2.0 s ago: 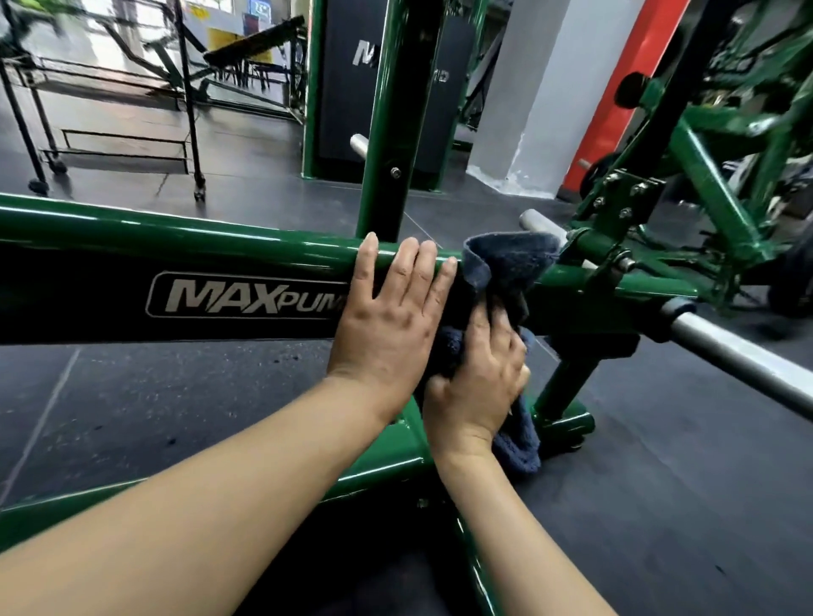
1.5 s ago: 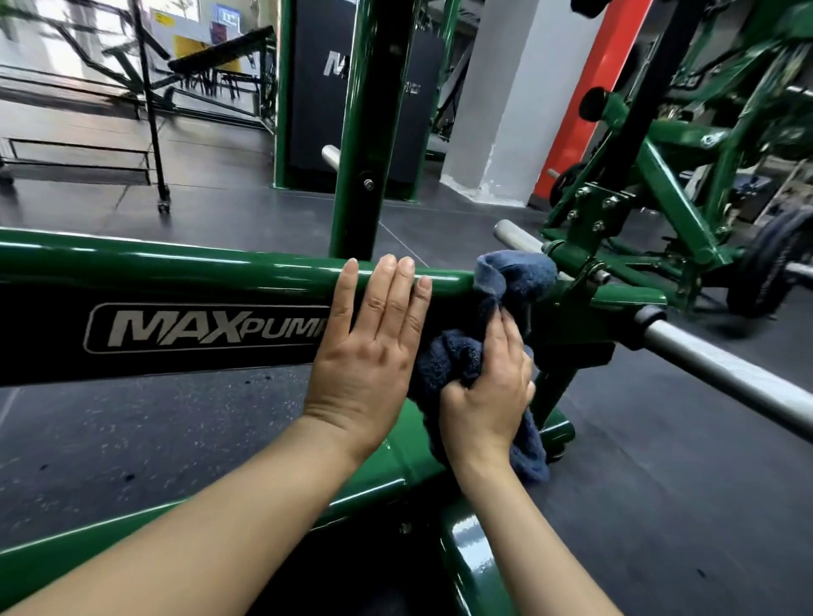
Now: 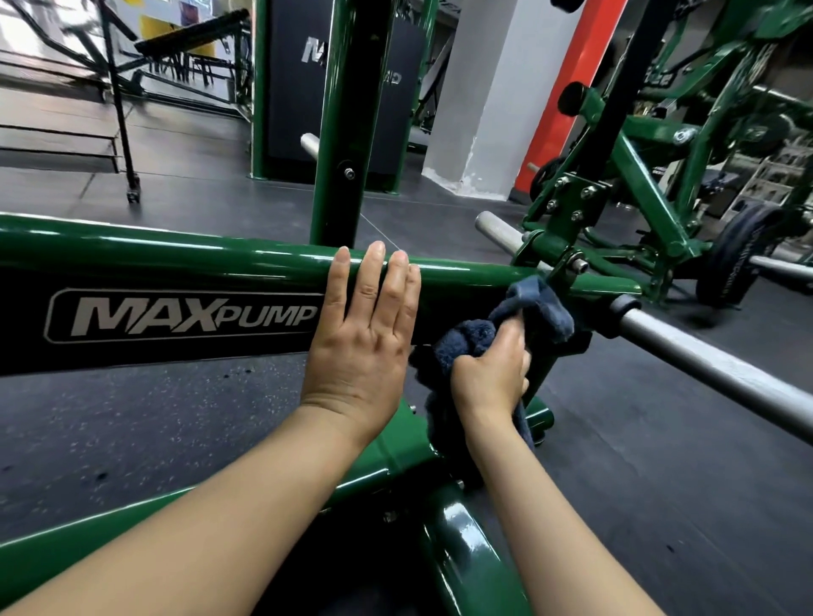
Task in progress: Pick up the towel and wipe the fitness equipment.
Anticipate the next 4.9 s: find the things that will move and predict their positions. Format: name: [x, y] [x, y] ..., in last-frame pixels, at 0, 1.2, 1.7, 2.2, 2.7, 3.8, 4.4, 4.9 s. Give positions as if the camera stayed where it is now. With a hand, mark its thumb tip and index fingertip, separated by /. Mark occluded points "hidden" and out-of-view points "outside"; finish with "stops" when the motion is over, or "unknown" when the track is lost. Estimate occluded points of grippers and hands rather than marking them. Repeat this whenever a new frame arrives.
blue towel: [489, 349] [446, 503] [426, 479] outside [467, 615] outside [466, 585] [323, 523]
left hand: [391, 322]/[399, 254] [293, 584]/[294, 484] [291, 576]/[289, 496] outside/[342, 537] [323, 604]/[319, 527] outside [168, 615]/[190, 515] outside/[191, 517]
right hand: [471, 360]/[507, 308] [407, 483]/[415, 452] [396, 468]/[418, 436] outside/[489, 560] [429, 566]/[450, 535] outside [436, 552]/[447, 508] [281, 594]/[260, 527]

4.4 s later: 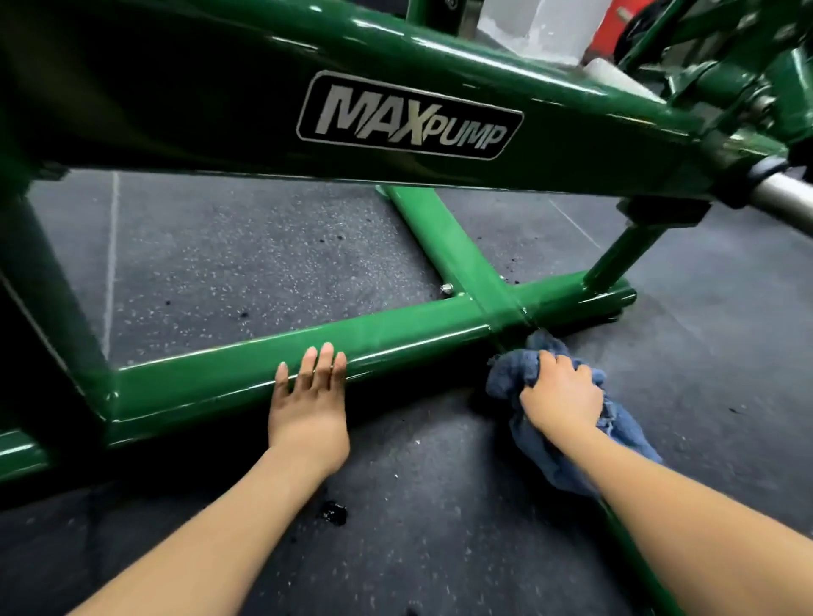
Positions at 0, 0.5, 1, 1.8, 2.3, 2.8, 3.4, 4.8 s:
blue towel: [561, 413] [439, 359] [451, 353] [428, 360] [334, 379] [269, 387] [236, 380] [270, 388]
left hand: [333, 410]/[335, 343] [354, 418]/[336, 344] [328, 425]/[302, 350] [291, 435]/[261, 358] [210, 451]/[180, 386] [195, 468]/[161, 398] [138, 478]/[134, 417] [176, 478]/[143, 408]
right hand: [536, 387]/[544, 357] [409, 406]/[385, 359] [439, 358]/[423, 311] [393, 370]/[383, 314] [327, 401]/[281, 360] [197, 434]/[168, 378] [156, 432]/[119, 368] [208, 431]/[175, 363]

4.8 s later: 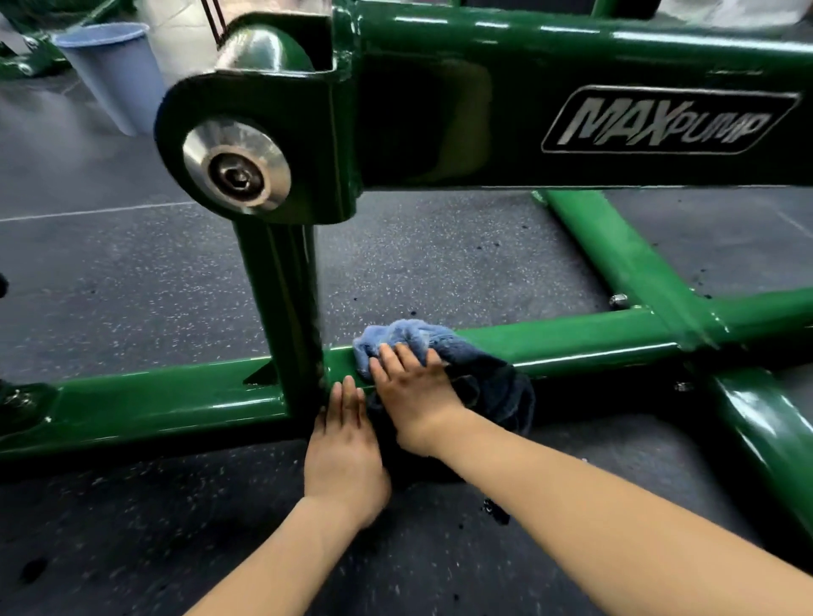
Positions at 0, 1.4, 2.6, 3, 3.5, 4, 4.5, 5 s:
blue towel: [445, 381] [428, 412] [287, 439] [230, 434] [254, 418] [242, 432] [283, 440] [188, 425]
left hand: [371, 445]/[350, 383] [308, 491]/[308, 458] [181, 394]/[200, 360] [130, 428]/[145, 383] [140, 437]/[148, 379] [110, 456]/[134, 396] [126, 447]/[147, 389] [79, 460]/[83, 406]
right hand: [394, 411]/[372, 349] [372, 439]/[358, 382] [248, 447]/[261, 413] [163, 440]/[168, 393] [206, 464]/[229, 389] [212, 410]/[229, 387] [281, 488]/[287, 425] [133, 450]/[127, 379]

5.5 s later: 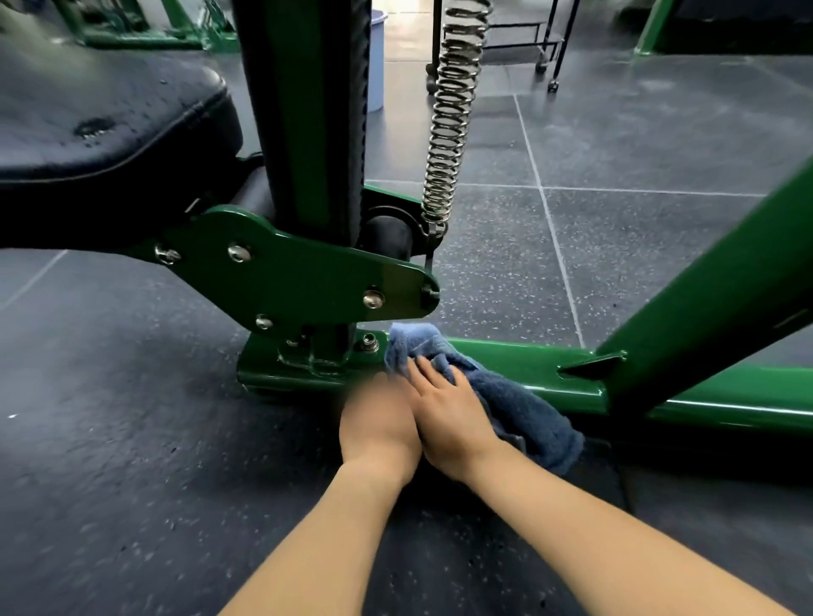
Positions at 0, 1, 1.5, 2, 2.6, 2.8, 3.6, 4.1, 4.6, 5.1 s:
blue towel: [483, 396] [524, 413] [429, 406] [464, 405] [451, 396] [453, 399] [442, 393] [443, 400] [430, 404] [457, 399]
left hand: [401, 405]/[394, 372] [399, 418]/[393, 361] [331, 425]/[320, 381] [373, 422]/[363, 370] [363, 408]/[354, 349] [367, 408]/[353, 352] [365, 417]/[362, 384] [369, 423]/[347, 377] [330, 427]/[312, 383] [379, 425]/[364, 393]
right hand: [407, 409]/[391, 360] [483, 423]/[508, 355] [349, 421]/[349, 402] [414, 426]/[408, 391] [392, 413]/[387, 374] [396, 396]/[403, 349] [383, 408]/[372, 380] [403, 423]/[407, 385] [386, 448]/[371, 402] [412, 442]/[403, 414]

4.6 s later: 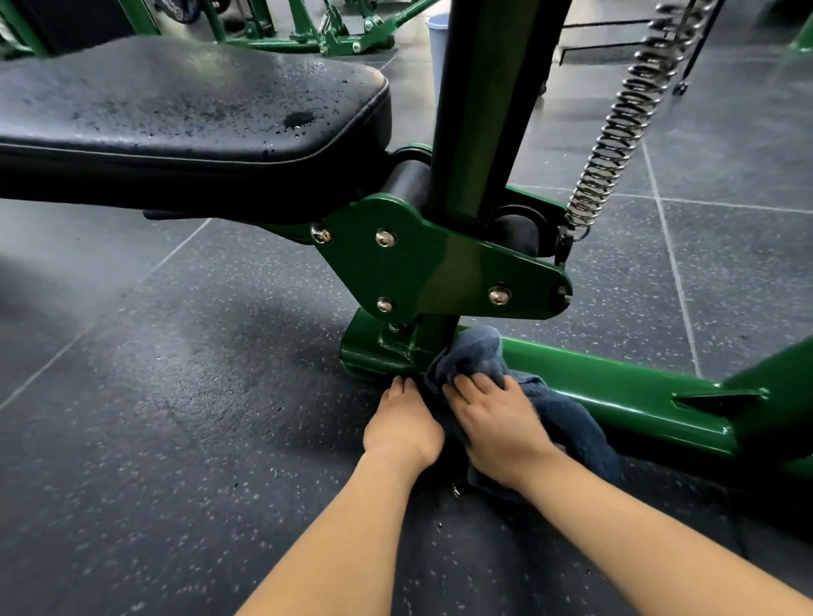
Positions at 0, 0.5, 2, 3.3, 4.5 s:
blue towel: [523, 409] [553, 410] [427, 394] [437, 418] [461, 418]
left hand: [423, 414]/[407, 370] [472, 421]/[457, 387] [346, 388]/[360, 351] [336, 373]/[355, 349] [356, 378]/[374, 355]
right hand: [474, 444]/[462, 397] [501, 444]/[494, 414] [369, 386]/[368, 341] [414, 419]/[431, 396] [478, 454]/[459, 397]

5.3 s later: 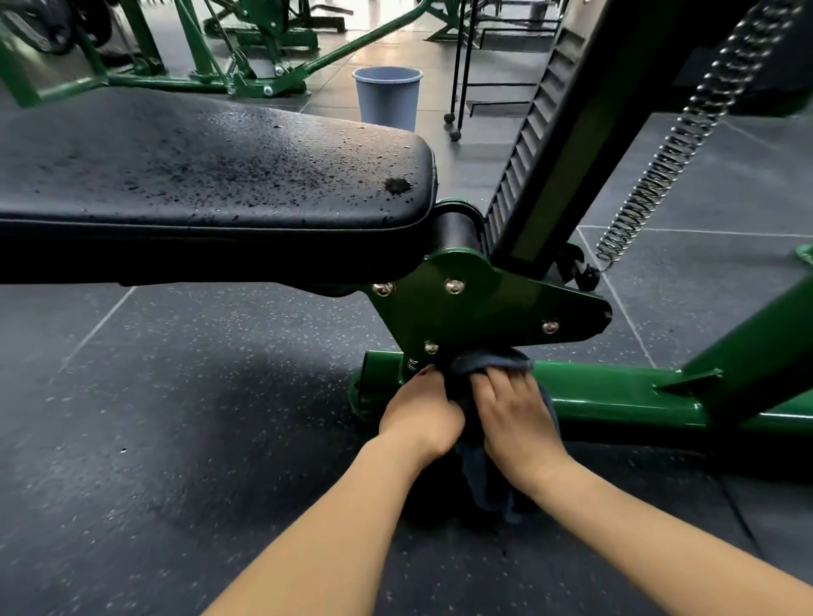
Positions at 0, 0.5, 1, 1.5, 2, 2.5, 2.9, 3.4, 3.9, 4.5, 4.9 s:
blue towel: [498, 425] [490, 436] [454, 431] [476, 327] [449, 343] [448, 386] [441, 387] [496, 345] [539, 335] [568, 349] [564, 434]
left hand: [444, 397]/[445, 378] [435, 414]/[437, 394] [444, 378]/[461, 388] [411, 309]/[425, 322] [381, 306]/[411, 316] [348, 315]/[399, 327] [382, 338]/[413, 355] [469, 365]/[482, 369] [513, 349]/[536, 355] [547, 349]/[553, 341] [541, 409]/[554, 402]
right hand: [490, 408]/[478, 381] [472, 431]/[462, 420] [455, 453]/[451, 357] [472, 317]/[454, 276] [461, 318]/[439, 279] [441, 362]/[427, 340] [437, 377]/[424, 367] [511, 336]/[496, 319] [576, 324]/[554, 306] [608, 334]/[588, 294] [588, 417]/[569, 381]

